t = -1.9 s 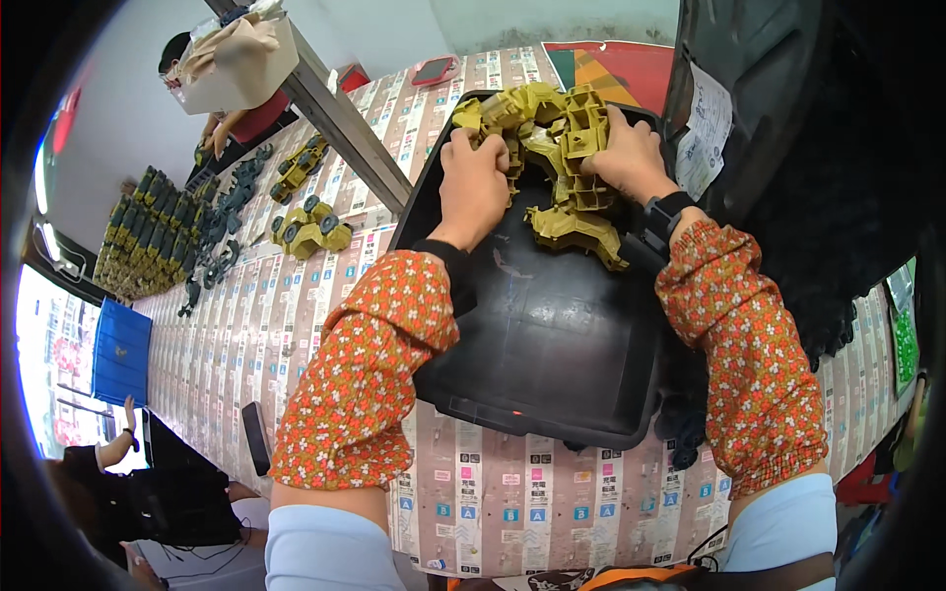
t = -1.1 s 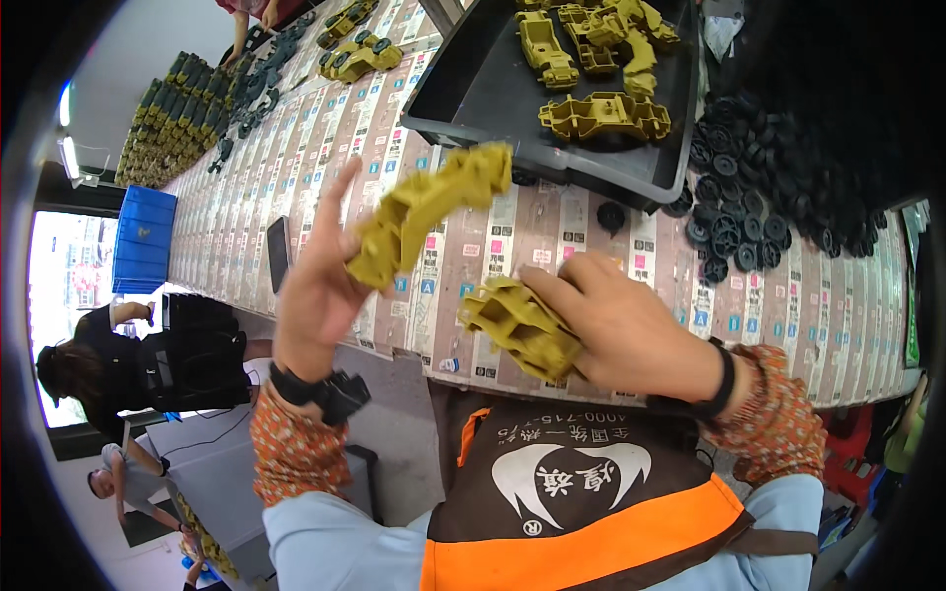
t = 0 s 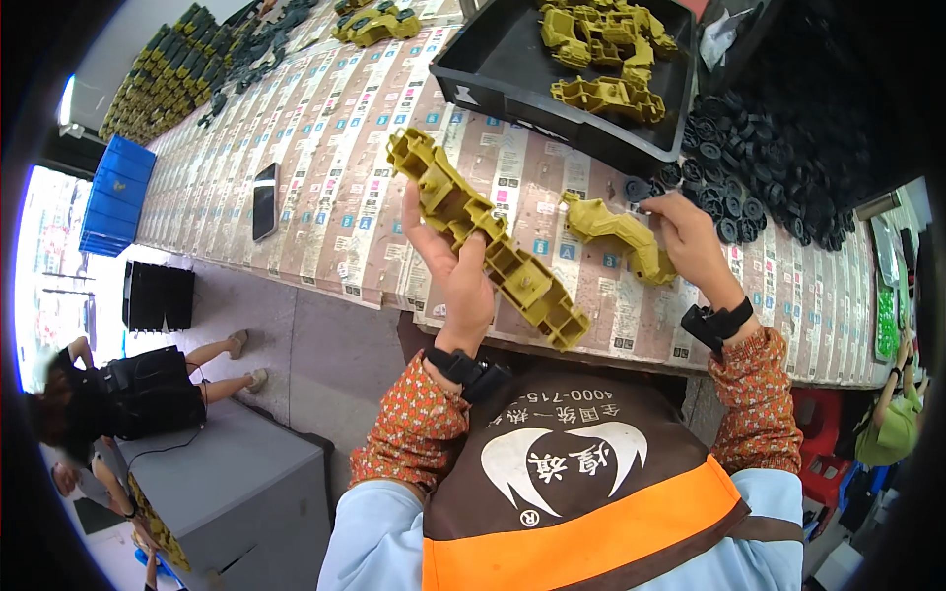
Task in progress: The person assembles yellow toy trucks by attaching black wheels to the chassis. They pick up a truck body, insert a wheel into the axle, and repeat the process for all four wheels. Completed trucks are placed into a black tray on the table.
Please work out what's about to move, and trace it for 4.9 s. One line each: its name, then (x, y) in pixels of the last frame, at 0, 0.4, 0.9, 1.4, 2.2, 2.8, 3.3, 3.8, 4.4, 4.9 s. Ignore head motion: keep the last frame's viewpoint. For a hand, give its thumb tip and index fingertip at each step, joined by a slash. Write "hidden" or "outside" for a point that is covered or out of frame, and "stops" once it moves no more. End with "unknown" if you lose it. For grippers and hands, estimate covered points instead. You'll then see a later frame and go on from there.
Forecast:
yellow toy truck body: (443, 189) (442, 141) (467, 258) (518, 288) (558, 319) (570, 336) (591, 348) (599, 313) (582, 299) (558, 304)
black toy wheel: (636, 191) (663, 219) (686, 241) (659, 288) (612, 306) (635, 282) hidden hidden hidden (596, 243)
left hand: (479, 238)/(415, 183) (473, 186)/(401, 132) (414, 276)/(463, 228) (497, 312)/(509, 247) (552, 310)/(546, 261) (586, 317)/(564, 269) (612, 335)/(589, 273) (623, 292)/(588, 237) (600, 278)/(581, 233) (569, 285)/(567, 258)
right hand: (667, 218)/(646, 200) (672, 215)/(662, 197) (693, 241)/(689, 222) (645, 288)/(642, 268) (589, 313)/(590, 297) (609, 292)/(600, 266) (622, 348)/(622, 293) (708, 240)/(718, 224) (713, 268)/(708, 242) (605, 305)/(597, 281)

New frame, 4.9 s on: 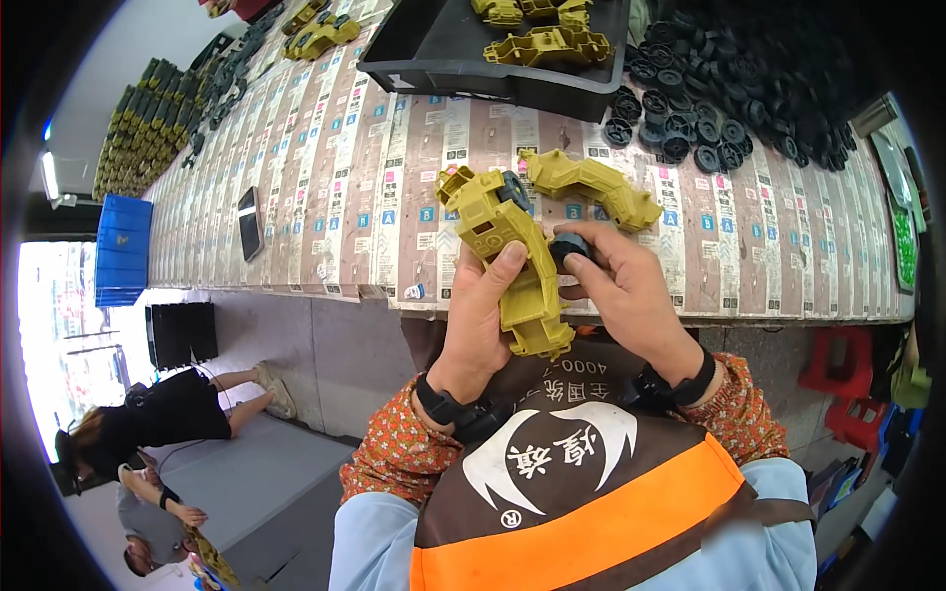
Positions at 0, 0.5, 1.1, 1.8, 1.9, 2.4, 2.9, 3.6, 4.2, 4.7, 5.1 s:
yellow toy truck body: (510, 266) (500, 251) (508, 252) (552, 244) (536, 238) (490, 266) (540, 274) (561, 288) (538, 270) (496, 236) (490, 235)
black toy wheel: (514, 191) (486, 181) (518, 190) (583, 289) (596, 310) (479, 343) hidden hidden hidden hidden hidden
black toy wheel: (571, 250) (559, 275) (528, 275) (483, 277) (458, 258) (448, 217) (478, 231) (517, 249) (482, 223) hidden hidden
black toy wheel: (616, 133) (616, 133) (616, 133) (616, 133) (616, 133) (619, 130) (576, 202) (574, 242) (535, 213) (473, 167) (467, 170)
black toy wheel: hidden hidden hidden hidden hidden hidden (681, 140) (681, 140) (674, 140) (603, 229) (565, 262)
left hand: (514, 243)/(515, 216) (502, 236)/(490, 209) (530, 248)/(488, 207) (496, 274)/(512, 181) (506, 248)/(505, 182) (469, 236)/(518, 219) (525, 250)/(532, 213) (551, 278)/(513, 200) (535, 257)/(509, 203) (485, 210)/(497, 190) (487, 216)/(499, 199)
right hand: (570, 259)/(558, 235) (572, 295)/(555, 257) (581, 336)/(549, 271) (621, 268)/(617, 243) (622, 253)/(612, 242) (629, 133)/(620, 108) (584, 212)/(569, 185) (592, 276)/(578, 217) (684, 151)/(671, 127) (602, 245)/(596, 222) (576, 284)/(561, 247)

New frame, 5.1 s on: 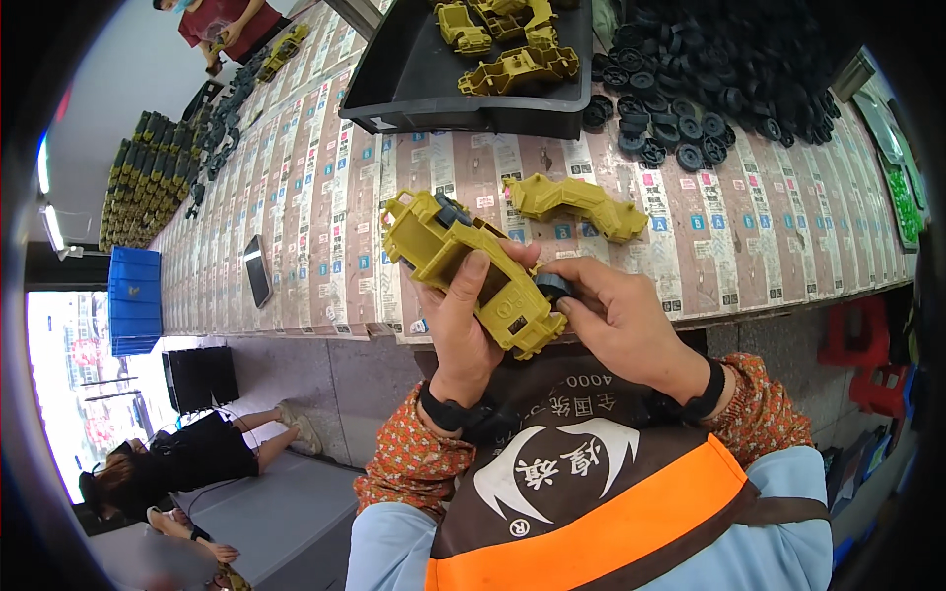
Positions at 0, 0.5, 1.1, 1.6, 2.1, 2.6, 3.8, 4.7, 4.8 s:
yellow toy truck body: (473, 275) (432, 294) (304, 137) (299, 75) stops
yellow toy truck body: (461, 230) (461, 230) (461, 230) (493, 243) (441, 189) (540, 275) (611, 301) (516, 241) (522, 239)
black toy wheel: (451, 210) (420, 241) hidden hidden hidden hidden hidden hidden hidden
black toy wheel: (689, 157) (689, 157) (689, 157) (689, 157) (689, 152) (618, 214) hidden (482, 168) (487, 167)
left hand: (474, 253)/(485, 234) (445, 283)/(401, 251) (320, 147)/(292, 136) (469, 279)/(522, 240) (414, 193)/(454, 152) (489, 244)/(538, 235) (598, 286)/(578, 239) (481, 217)/(501, 200) (490, 220)/(505, 199)
right hand: (569, 305)/(551, 271) (547, 353)/(509, 288) (645, 269)/(620, 248) (731, 214)/(720, 196) (695, 170)/(691, 151) (628, 236)/(609, 190) (633, 281)/(618, 218) (614, 250)/(615, 233) (602, 259)/(608, 240)

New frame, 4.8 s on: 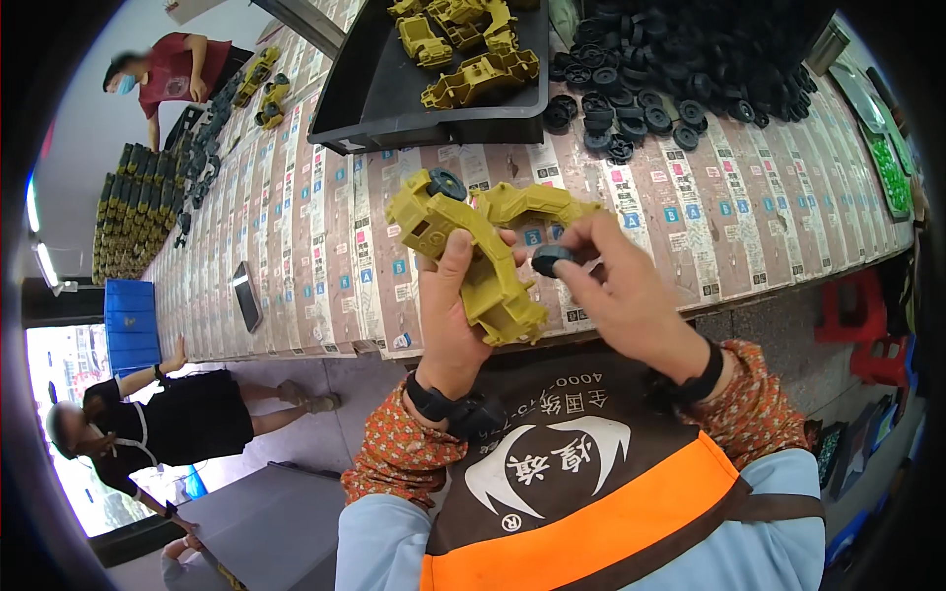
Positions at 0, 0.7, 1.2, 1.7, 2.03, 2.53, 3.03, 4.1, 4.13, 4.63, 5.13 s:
yellow toy truck body: (469, 259) (480, 268) (524, 311) (466, 248) (449, 279) (484, 278) (478, 279) (521, 302) (521, 302) (538, 307) (482, 274)
black toy wheel: (446, 183) (473, 212) (489, 267) (505, 321) hidden hidden hidden hidden hidden hidden hidden
black toy wheel: (553, 262) hidden hidden (400, 221) (402, 253) (441, 250) (432, 253) (490, 269) (490, 269) (509, 280) (470, 273)
black toy wheel: hidden hidden hidden hidden (614, 102) (633, 144) (653, 198) (551, 249) (552, 249) (564, 272) (491, 209)
black toy wheel: hidden hidden hidden (610, 139) (601, 142) (659, 205) hidden (650, 198) stops
left hand: (454, 234)/(471, 211) (504, 263)/(465, 229) (481, 281)/(519, 224) (444, 242)/(461, 204) (450, 268)/(453, 219) (491, 265)/(503, 236) (481, 266)/(486, 232) (535, 288)/(485, 226) (536, 288)/(484, 224) (558, 302)/(508, 233) (477, 241)/(477, 224)
right hand: (572, 262)/(576, 243) (565, 339)/(540, 287) (595, 279)/(572, 229) (612, 141)/(603, 131) (635, 103)/(623, 85) (677, 199)/(676, 172) (652, 220)/(646, 179) (564, 271)/(554, 221) (564, 273)/(554, 223) (585, 315)/(563, 243) (653, 206)/(646, 178)

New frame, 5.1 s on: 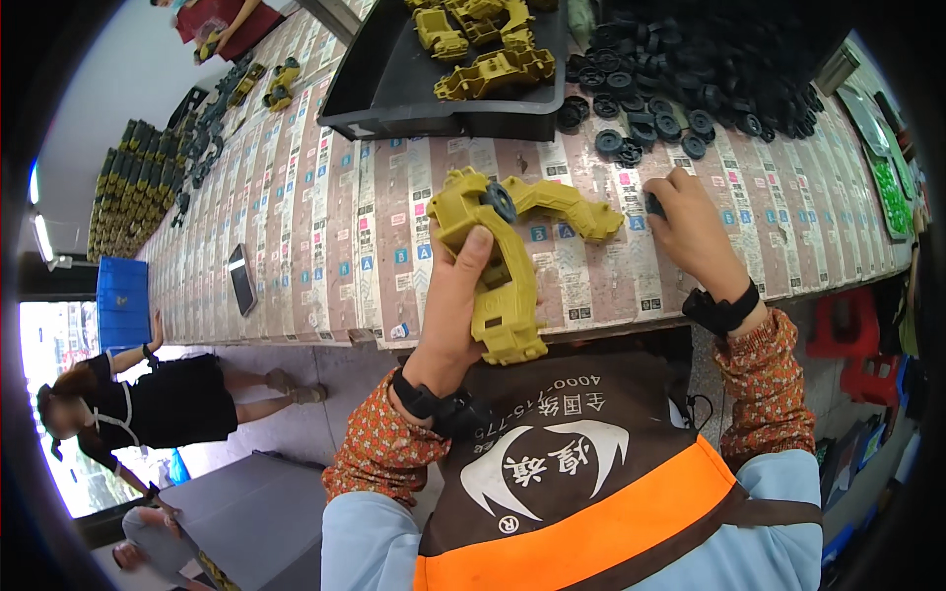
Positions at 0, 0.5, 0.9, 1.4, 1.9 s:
yellow toy truck body: (488, 266) (470, 259) (457, 262) (329, 222) (270, 111)
black toy wheel: (475, 266) (433, 256) (398, 249) hidden hidden
black toy wheel: (500, 202) (469, 192) (458, 210) hidden hidden
black toy wheel: (655, 204) (546, 296) (531, 297) (376, 235) hidden
left hand: (485, 233)/(484, 217) (454, 226)/(468, 212) (456, 241)/(382, 213) (305, 194)/(297, 190) (264, 134)/(246, 127)
right hand: (657, 211)/(650, 182) (562, 317)/(544, 267) (562, 331)/(537, 280) (570, 249)/(546, 215) (683, 263)/(666, 243)

